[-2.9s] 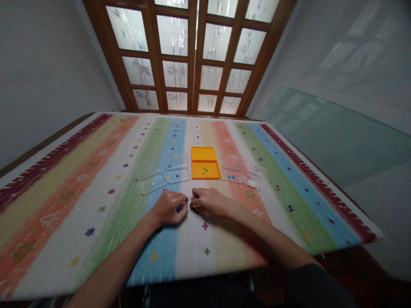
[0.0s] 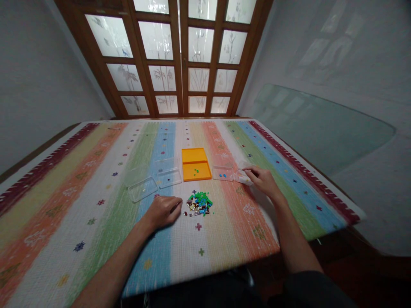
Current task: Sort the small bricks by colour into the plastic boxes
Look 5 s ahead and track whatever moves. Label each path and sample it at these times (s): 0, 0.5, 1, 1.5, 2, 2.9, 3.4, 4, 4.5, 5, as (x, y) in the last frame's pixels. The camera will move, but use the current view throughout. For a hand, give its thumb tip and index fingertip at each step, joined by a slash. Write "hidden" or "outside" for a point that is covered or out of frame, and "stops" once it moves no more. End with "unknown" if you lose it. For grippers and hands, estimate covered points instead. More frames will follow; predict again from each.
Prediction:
small white brick: hidden hidden hidden hidden (188, 209) (245, 171) (248, 171) hidden hidden hidden
left hand: (179, 205)/(182, 206) (179, 205)/(181, 207) (179, 205)/(182, 207) (179, 205)/(181, 207) (179, 205)/(180, 207) (181, 205)/(183, 205) (179, 203)/(183, 203) (181, 211)/(187, 208) (187, 206)/(188, 208) (187, 207)/(190, 209)
right hand: (246, 171)/(241, 173) (196, 218)/(193, 217) (195, 216)/(191, 215) (192, 214)/(186, 215) (192, 214)/(192, 215) (244, 171)/(245, 175) (250, 171)/(248, 176) (229, 180)/(235, 191) (225, 181)/(231, 192) (225, 182)/(231, 193)

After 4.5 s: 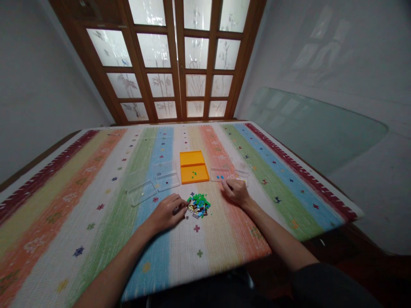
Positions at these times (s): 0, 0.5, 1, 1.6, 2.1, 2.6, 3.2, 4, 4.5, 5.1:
small cream brick: hidden hidden (188, 206) (184, 204) (145, 187) (141, 188) (142, 186) hidden hidden hidden
small cream brick: hidden hidden hidden hidden hidden hidden hidden (183, 218) (183, 216) (140, 185)
left hand: (185, 208)/(187, 210) (185, 209)/(189, 211) (185, 208)/(188, 208) (182, 208)/(185, 207) (145, 187)/(144, 182) (140, 187)/(139, 186) (142, 187)/(141, 184) (181, 220)/(184, 218) (182, 217)/(184, 220) (142, 188)/(144, 186)
right hand: (222, 182)/(228, 193) (222, 184)/(229, 194) (224, 185)/(230, 195) (221, 187)/(228, 196) (213, 188)/(220, 197) stops

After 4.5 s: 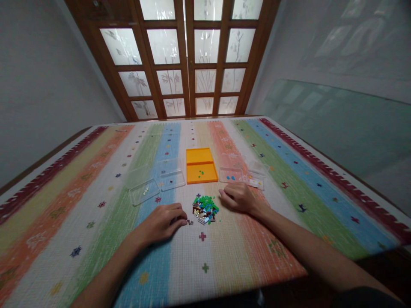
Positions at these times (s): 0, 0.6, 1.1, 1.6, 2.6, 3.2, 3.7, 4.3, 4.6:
small cream brick: (187, 221) (143, 183) hidden hidden hidden hidden hidden hidden hidden
small dark brown bricks: hidden (194, 211) (194, 211) (193, 213) (171, 180) stops
left hand: (186, 221)/(188, 224) (143, 187)/(146, 184) (161, 193)/(164, 185) (191, 223)/(197, 221) (170, 180)/(173, 181) (170, 177)/(178, 176) (171, 174)/(176, 170) (183, 197)/(178, 207) (181, 195)/(177, 205)
right hand: (221, 192)/(230, 202) (221, 192)/(229, 202) (221, 192)/(230, 202) (221, 192)/(229, 202) (221, 192)/(228, 202) (221, 192)/(228, 202) (221, 192)/(227, 201) (211, 198)/(207, 198) (205, 199)/(204, 201)

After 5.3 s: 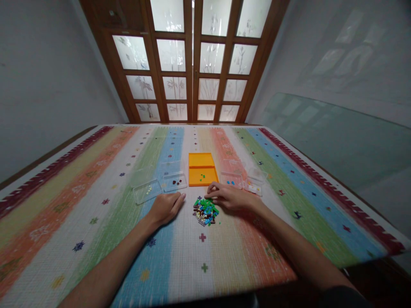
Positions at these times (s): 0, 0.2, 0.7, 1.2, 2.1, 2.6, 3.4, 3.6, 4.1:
small green bricks: (207, 198) (208, 198) (210, 197) (213, 198) (214, 197) (210, 178) (206, 178) stops
right hand: (213, 202)/(204, 201) (215, 205)/(205, 203) (214, 205)/(209, 203) (216, 201)/(212, 205) (217, 199)/(215, 203) (214, 181)/(209, 182) (216, 177)/(209, 177) (215, 189)/(212, 188) (217, 200)/(210, 202)

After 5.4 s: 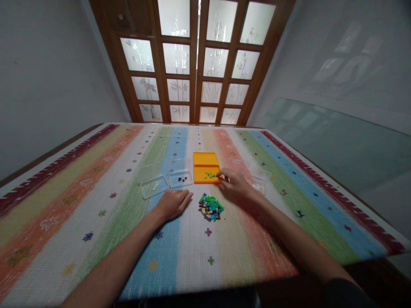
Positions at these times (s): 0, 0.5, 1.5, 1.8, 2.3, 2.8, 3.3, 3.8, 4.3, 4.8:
right hand: (220, 180)/(216, 180) (226, 210)/(221, 211) (224, 201)/(224, 202) (224, 200)/(224, 203) (227, 212)/(224, 212) (223, 214)/(222, 217) (222, 214)/(218, 216) (222, 211)/(221, 214) (223, 212)/(223, 214) (227, 217)/(222, 214)

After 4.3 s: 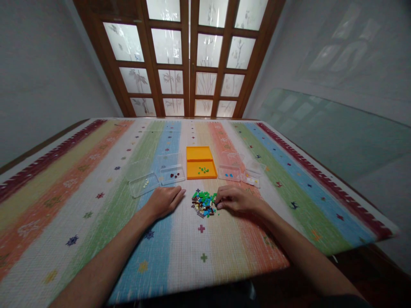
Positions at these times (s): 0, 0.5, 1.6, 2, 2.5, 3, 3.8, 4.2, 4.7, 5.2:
small blue bricks: (217, 204) (221, 206) (234, 171) (233, 171) (234, 173) stops
left hand: (184, 193)/(178, 200) (184, 193)/(178, 200) (184, 193)/(178, 199) (184, 193)/(178, 199) (184, 193)/(178, 200) (184, 193)/(177, 200) (196, 207)/(196, 207) (193, 209)/(197, 208) (193, 211)/(197, 210) (196, 217)/(202, 216)
right hand: (216, 208)/(217, 210) (221, 212)/(216, 210) (233, 174)/(233, 173) (232, 171)/(231, 171) (233, 171)/(230, 169) (236, 171)/(228, 170) (207, 212)/(202, 213) (203, 209)/(197, 209) (205, 210)/(201, 210) (206, 209)/(201, 210)

